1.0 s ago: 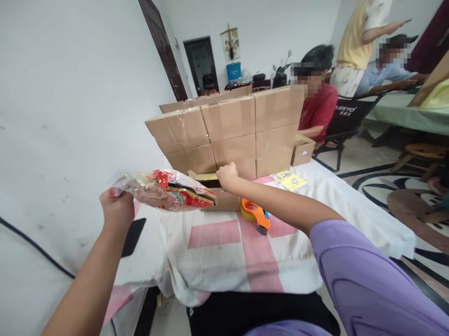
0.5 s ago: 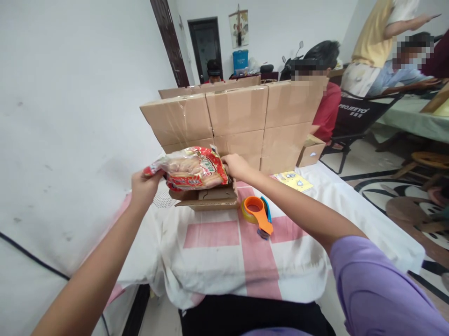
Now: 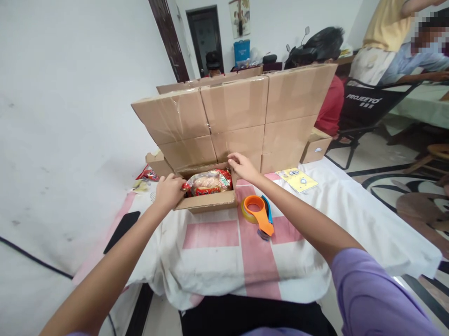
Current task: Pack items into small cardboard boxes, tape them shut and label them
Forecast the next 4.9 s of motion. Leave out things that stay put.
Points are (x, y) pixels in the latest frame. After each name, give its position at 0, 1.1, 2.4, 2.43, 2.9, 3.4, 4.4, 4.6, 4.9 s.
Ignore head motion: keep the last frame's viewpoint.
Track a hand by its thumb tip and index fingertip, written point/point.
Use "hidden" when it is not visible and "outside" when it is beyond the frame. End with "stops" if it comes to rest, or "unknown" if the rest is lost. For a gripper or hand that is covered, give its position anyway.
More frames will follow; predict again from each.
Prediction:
small cardboard box: (207, 191) (207, 197) (206, 201) stops
orange and blue tape dispenser with yellow tape: (257, 215) (257, 215) (277, 219) (277, 219) (285, 216) (284, 215) (280, 213) stops
left hand: (185, 187)/(184, 188) (215, 197)/(214, 182) (279, 241)/(276, 241) (279, 242)/(278, 243) (275, 262)/(276, 273) (200, 247)/(202, 251) (193, 252)/(198, 252) (204, 246)/(208, 236) (192, 224)/(187, 212)
right hand: (229, 161)/(225, 158) (233, 184)/(226, 173) (295, 214)/(273, 207) (298, 213)/(274, 208) (316, 200)/(301, 206) unknown

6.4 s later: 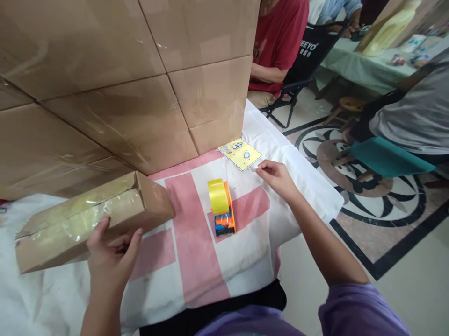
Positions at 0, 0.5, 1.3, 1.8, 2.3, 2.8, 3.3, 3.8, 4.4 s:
small cardboard box: (95, 221) (84, 224) (78, 229) (80, 228) (77, 228) (67, 232) (69, 229) stops
small sticker label: (255, 168) (148, 213) (156, 198) (152, 206) (141, 211) (138, 208) (134, 210) (134, 206) hidden
left hand: (143, 231)/(103, 217) (119, 255)/(90, 235) (117, 253)/(88, 235) (115, 251)/(89, 232) (116, 250)/(90, 233) (115, 254)/(82, 236) (111, 248)/(81, 230) (106, 250)/(82, 230) (108, 249)/(77, 228)
right hand: (255, 169)/(256, 172) (158, 221)/(147, 215) (165, 201)/(157, 189) (154, 203)/(157, 211) (142, 208)/(151, 219) (137, 209)/(139, 218) (141, 226)/(133, 209) (132, 231)/(131, 203) (128, 236)/(124, 212)

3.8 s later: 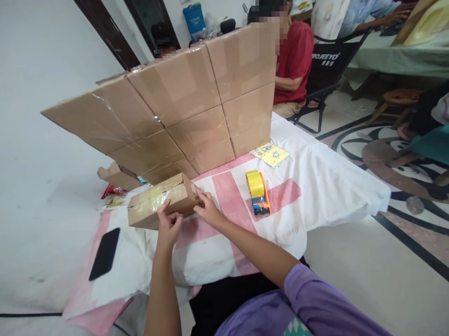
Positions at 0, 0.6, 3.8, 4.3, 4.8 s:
small cardboard box with torn flaps: (119, 176) (119, 176) (179, 215) (176, 221) (172, 213)
left hand: (183, 213)/(170, 200) (184, 213)/(168, 198) (110, 256)/(147, 228) (156, 215)/(162, 198) (147, 190)/(154, 194)

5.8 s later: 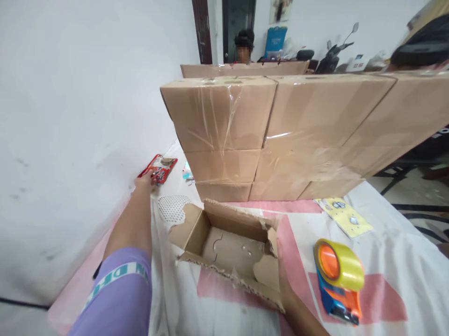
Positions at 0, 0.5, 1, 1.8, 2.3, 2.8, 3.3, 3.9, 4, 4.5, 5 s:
orange and blue tape dispenser with yellow tape: (338, 278) (338, 278) (338, 278) (338, 278) (338, 278) (310, 324) outside (374, 313) (374, 305) (306, 274) (306, 274)
small cardboard box with torn flaps: hidden hidden (225, 265) (241, 264) (236, 262) (235, 270) (235, 270) (235, 270) (235, 270) (235, 270) (231, 262)
small red snack packet: (159, 169) (125, 164) (242, 254) (233, 243) hidden hidden hidden hidden hidden hidden hidden
left hand: (167, 166)/(165, 167) (92, 167)/(90, 168) (218, 245)/(220, 242) (213, 256)/(200, 229) (250, 282)/(241, 245) outside outside outside outside/(244, 303) outside/(258, 290) (255, 290)/(250, 260)

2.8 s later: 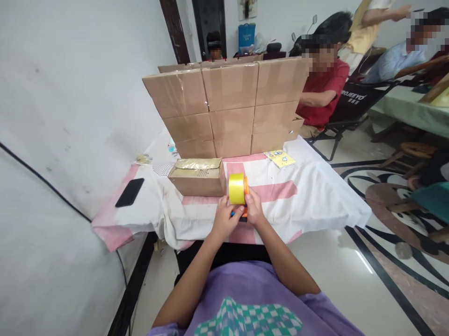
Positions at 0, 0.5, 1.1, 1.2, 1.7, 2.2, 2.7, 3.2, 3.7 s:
orange and blue tape dispenser with yellow tape: (238, 195) (250, 193) (266, 181) (268, 180) (243, 181) stops
small cardboard box with torn flaps: (198, 176) (198, 176) (198, 176) (198, 176) (198, 176) (197, 178) (198, 173) (331, 151) (309, 141)
left hand: (242, 206)/(242, 206) (240, 226)/(243, 236) (212, 217)/(217, 211) (205, 203)/(203, 191) (210, 186)/(200, 167) (208, 182)/(207, 173) (200, 189)/(191, 181) (215, 189)/(210, 183) (196, 181)/(194, 179)
right hand: (246, 191)/(239, 194) (271, 177)/(264, 187) unknown

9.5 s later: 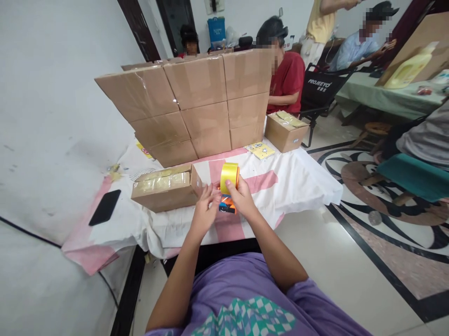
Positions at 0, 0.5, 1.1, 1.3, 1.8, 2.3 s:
orange and blue tape dispenser with yellow tape: (229, 187) (236, 174) (252, 167) (238, 169) (232, 168) (232, 168)
left hand: (222, 196)/(224, 191) (228, 202)/(231, 207) (200, 200)/(202, 198) (196, 195)/(195, 188) (192, 199)/(189, 203) (155, 180)/(156, 170)
right hand: (224, 180)/(221, 181) (235, 161)/(236, 163) (259, 150)/(251, 157) (235, 152)/(235, 157) (208, 184)/(210, 181) (174, 166)/(178, 170)

